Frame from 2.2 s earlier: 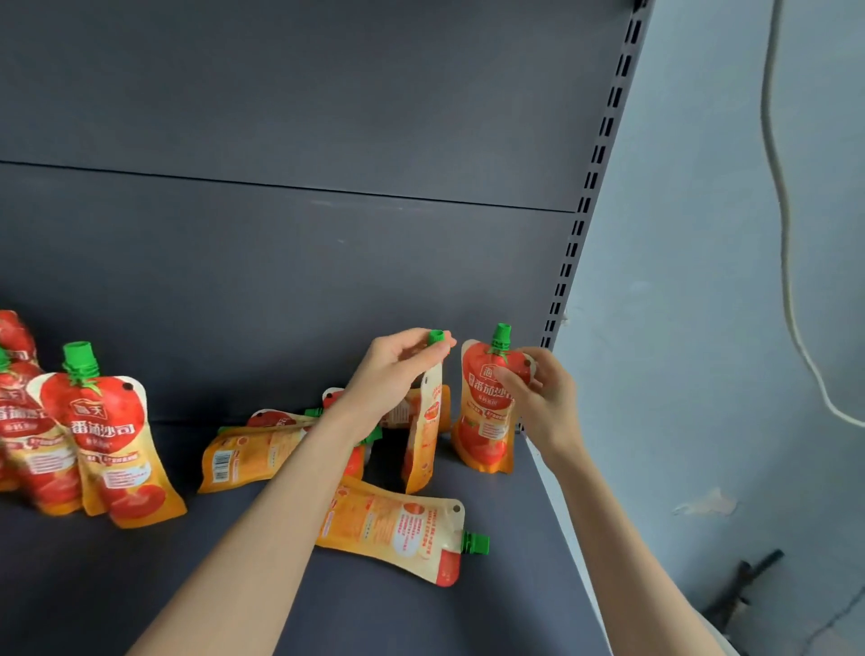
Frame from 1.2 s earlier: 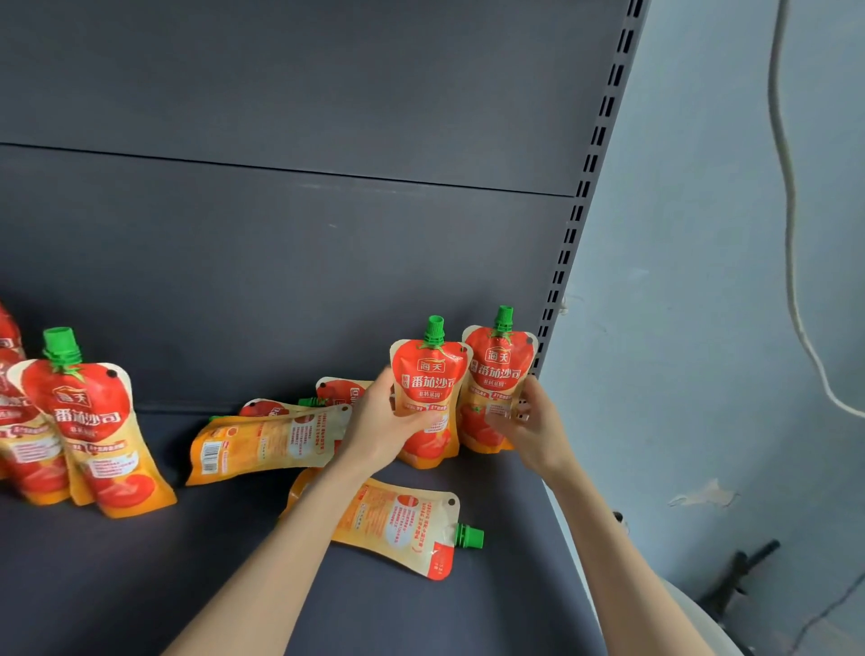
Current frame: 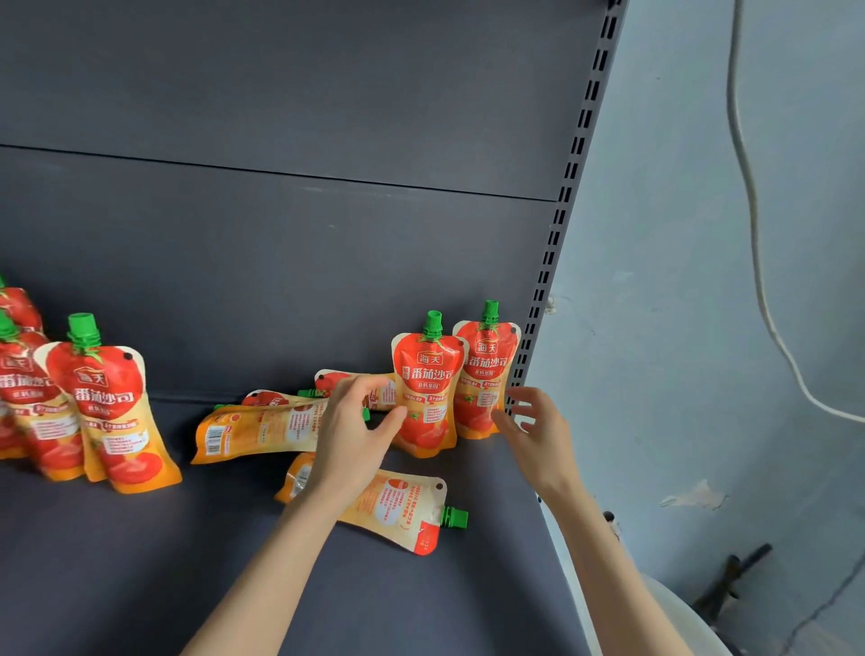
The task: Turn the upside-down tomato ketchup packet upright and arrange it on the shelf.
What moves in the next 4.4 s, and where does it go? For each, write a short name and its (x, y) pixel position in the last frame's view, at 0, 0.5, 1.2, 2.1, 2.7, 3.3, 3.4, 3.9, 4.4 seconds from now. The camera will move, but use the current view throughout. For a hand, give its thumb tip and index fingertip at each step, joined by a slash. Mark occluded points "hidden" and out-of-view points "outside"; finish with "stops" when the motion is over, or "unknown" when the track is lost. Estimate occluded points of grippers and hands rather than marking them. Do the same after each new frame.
red ketchup pouch with green cap: (268, 430) (272, 430) (271, 412) (354, 478) (415, 549) (409, 507) (390, 519) (381, 524) (477, 455)
red ketchup pouch with green cap: (378, 503) (378, 503) (378, 503) (350, 488) (317, 572) (327, 519) (319, 513) (317, 512) (392, 448)
left hand: (404, 404)/(389, 374) (300, 418)/(294, 397) (301, 408)/(294, 381) (328, 468)/(342, 438) (297, 613)/(280, 528) (314, 547)/(304, 449) (319, 519)/(304, 434) (335, 518)/(328, 478) (394, 443)/(400, 422)
right hand: (495, 407)/(504, 388) (383, 431)/(377, 421) (327, 411)/(364, 383) (391, 439)/(389, 428) (387, 585)/(409, 541) (379, 509)/(414, 468) (381, 483)/(408, 445) (377, 491)/(388, 469) (476, 433)/(487, 426)

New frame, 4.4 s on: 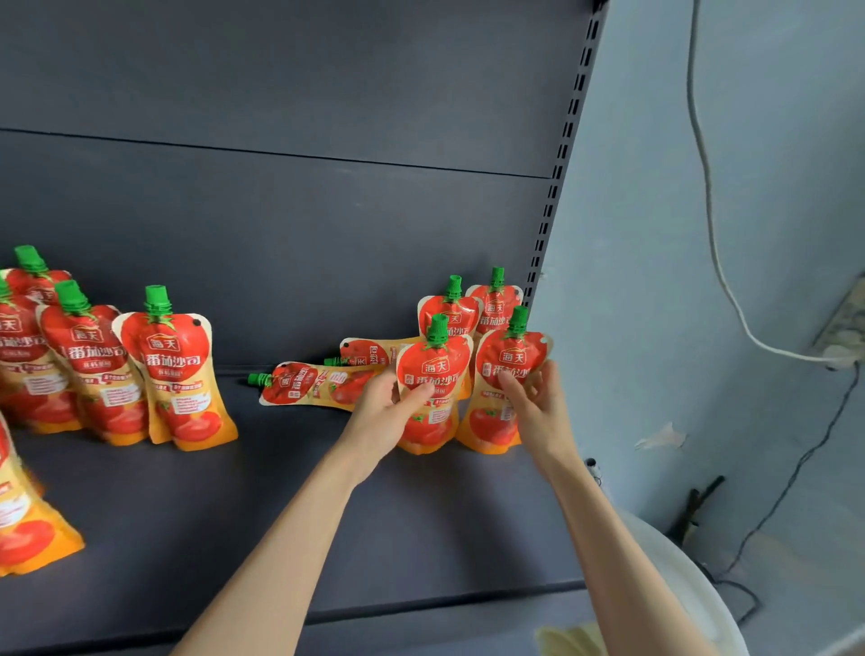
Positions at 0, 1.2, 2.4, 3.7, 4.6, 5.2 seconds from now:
red ketchup pouch with green cap: (504, 387) (502, 361) (511, 358) stops
red ketchup pouch with green cap: (431, 390) (452, 381) stops
red ketchup pouch with green cap: (319, 385) (319, 385) (319, 385) (312, 400) (306, 377) (291, 364)
red ketchup pouch with green cap: (376, 353) (376, 353) (376, 353) (383, 351) (361, 340) (343, 349)
left hand: (436, 381)/(438, 365) (455, 399)/(442, 368) (316, 414)/(318, 400) (303, 385)/(261, 382) (313, 373)/(278, 340) (294, 367)/(279, 336)
right hand: (500, 372)/(509, 365) (492, 381)/(505, 355) (421, 426)/(415, 419) (353, 356)/(371, 322) (341, 326)/(348, 322) (342, 317)/(352, 334)

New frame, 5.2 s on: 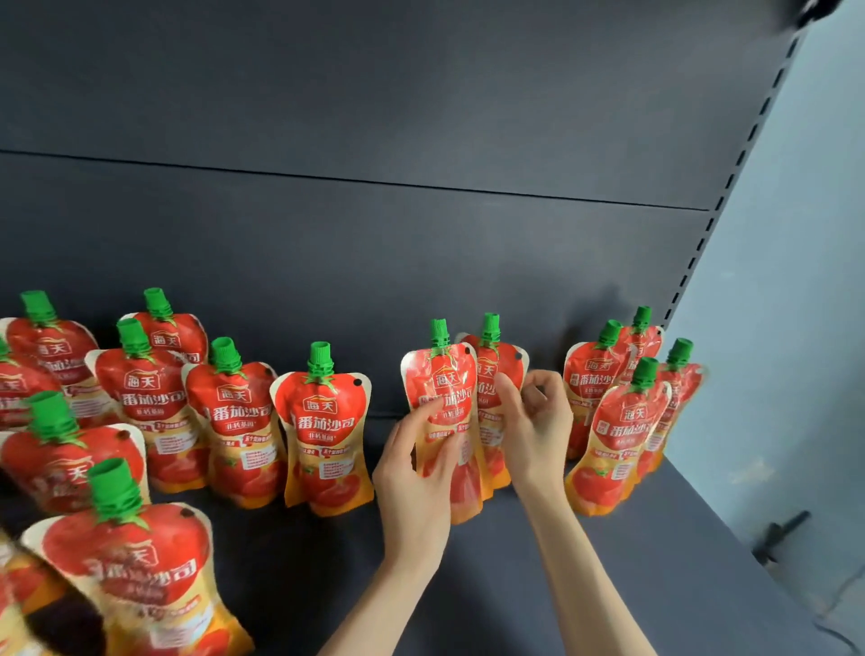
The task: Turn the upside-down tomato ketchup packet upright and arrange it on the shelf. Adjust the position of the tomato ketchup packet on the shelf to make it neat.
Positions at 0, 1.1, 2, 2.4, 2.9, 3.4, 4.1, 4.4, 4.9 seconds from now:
red ketchup pouch with green cap: (447, 426) (461, 531) (466, 539) (466, 539) (466, 539) hidden hidden hidden hidden
red ketchup pouch with green cap: (495, 406) (559, 507) (559, 505) (559, 505) (559, 505) hidden hidden hidden hidden
left hand: (460, 433)/(447, 399) (464, 592)/(436, 537) outside outside unknown
right hand: (500, 371)/(515, 393) (560, 578)/(579, 538) outside/(548, 648) outside outside outside outside outside outside

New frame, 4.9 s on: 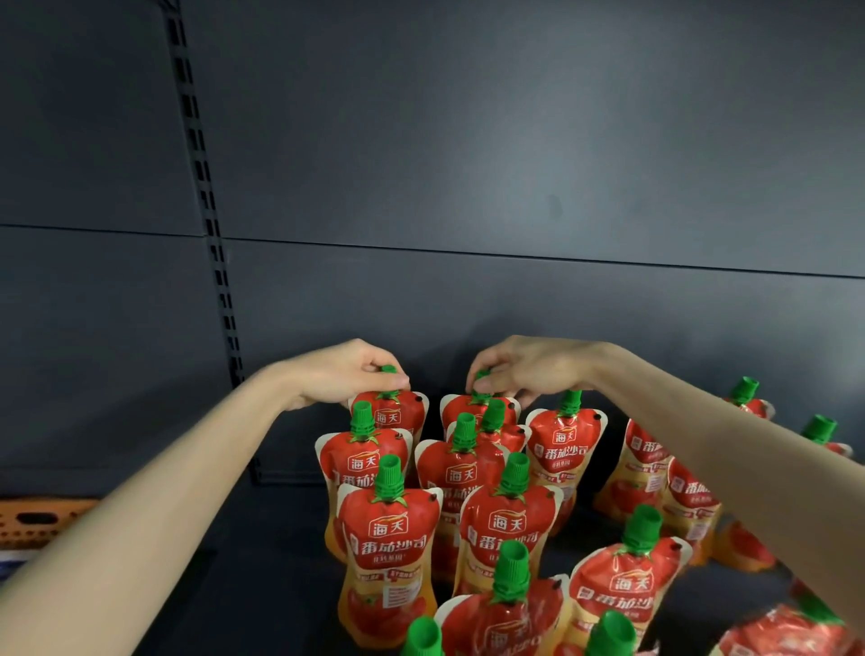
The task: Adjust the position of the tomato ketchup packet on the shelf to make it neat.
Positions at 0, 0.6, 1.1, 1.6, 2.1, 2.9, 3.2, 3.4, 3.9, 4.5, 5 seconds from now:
left hand: (411, 377)/(413, 390) (407, 368)/(409, 396) (408, 367)/(411, 393) (406, 367)/(415, 389) (405, 368)/(416, 386) (403, 358)/(409, 364) (403, 353)/(406, 350) (390, 384)/(391, 382) (386, 403)/(396, 424) (388, 400)/(400, 417) (390, 398)/(404, 414)
right hand: (472, 383)/(465, 393) (470, 378)/(462, 390) (468, 379)/(458, 391) (466, 377)/(459, 386) (469, 375)/(456, 382) (462, 368)/(453, 363) (463, 372)/(459, 366) (466, 395)/(465, 386) (480, 413)/(468, 415) (467, 414)/(454, 420) (462, 417)/(448, 419)

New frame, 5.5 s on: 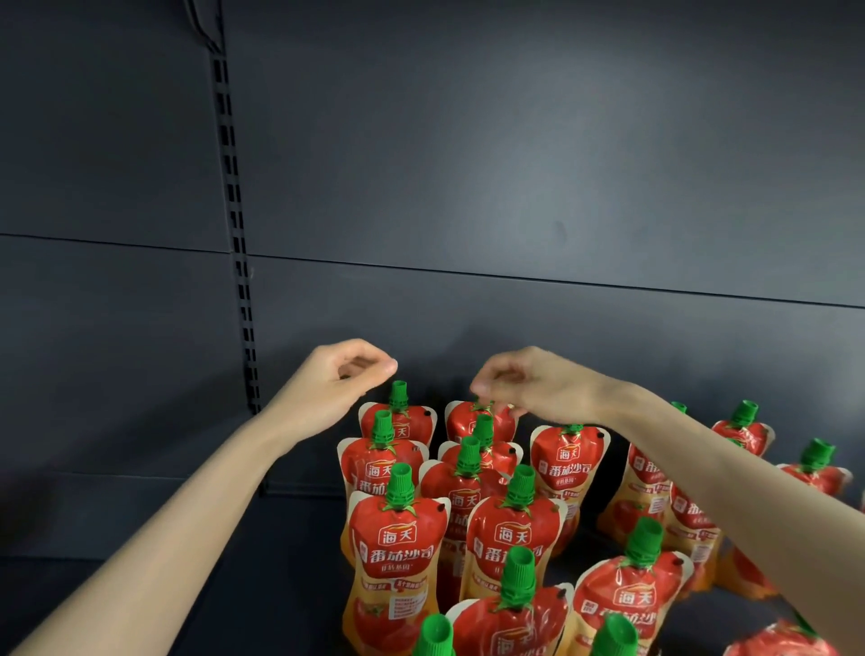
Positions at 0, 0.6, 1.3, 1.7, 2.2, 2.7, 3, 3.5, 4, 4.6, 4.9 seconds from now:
red ketchup pouch with green cap: (378, 468) (378, 468) (378, 468) (378, 468) (378, 468) (378, 468) (378, 468) (380, 470) (384, 468) (383, 472) (386, 515)
left hand: (394, 362)/(401, 365) (411, 384)/(421, 397) (409, 388)/(420, 398) (408, 388)/(419, 400) (408, 388)/(419, 401) (408, 384)/(421, 384) (393, 361)/(406, 362) (395, 412)/(413, 415) (397, 408)/(415, 410) (399, 413)/(416, 405) (422, 401)/(441, 396)
right hand: (470, 385)/(466, 392) (474, 410)/(466, 405) (479, 415)/(464, 411) (480, 416)/(464, 412) (473, 411)/(460, 404) (466, 408)/(456, 393) (468, 390)/(463, 379) (482, 429)/(470, 425) (485, 426)/(473, 416) (483, 427)/(473, 411) (504, 432)/(501, 429)

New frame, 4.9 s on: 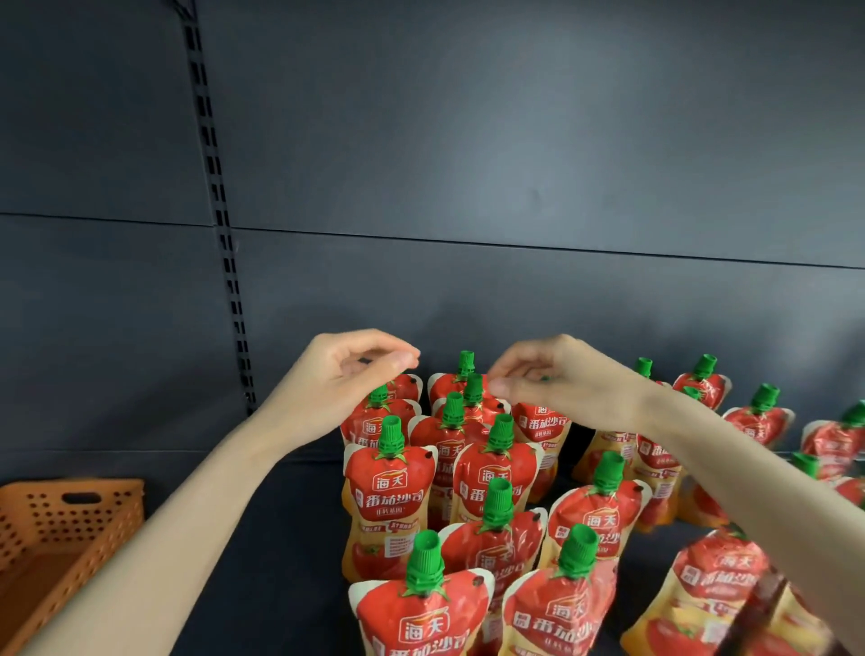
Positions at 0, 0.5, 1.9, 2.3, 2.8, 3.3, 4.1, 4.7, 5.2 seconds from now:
red ketchup pouch with green cap: (443, 449) (446, 450) (445, 460) (446, 455) (405, 454) (392, 448) stops
red ketchup pouch with green cap: (493, 477) (496, 478) (497, 483) (502, 478) (496, 467) (476, 460) stops
left hand: (409, 356)/(426, 353) (459, 400)/(462, 383) (392, 491)/(402, 469) (454, 405)/(460, 380) (409, 417)/(421, 395) (387, 412)/(406, 407) stops
right hand: (485, 384)/(483, 383) (487, 441)/(480, 421) (482, 443)/(480, 438) (492, 441)/(485, 432) (489, 429)/(480, 423) (467, 419)/(461, 406) stops

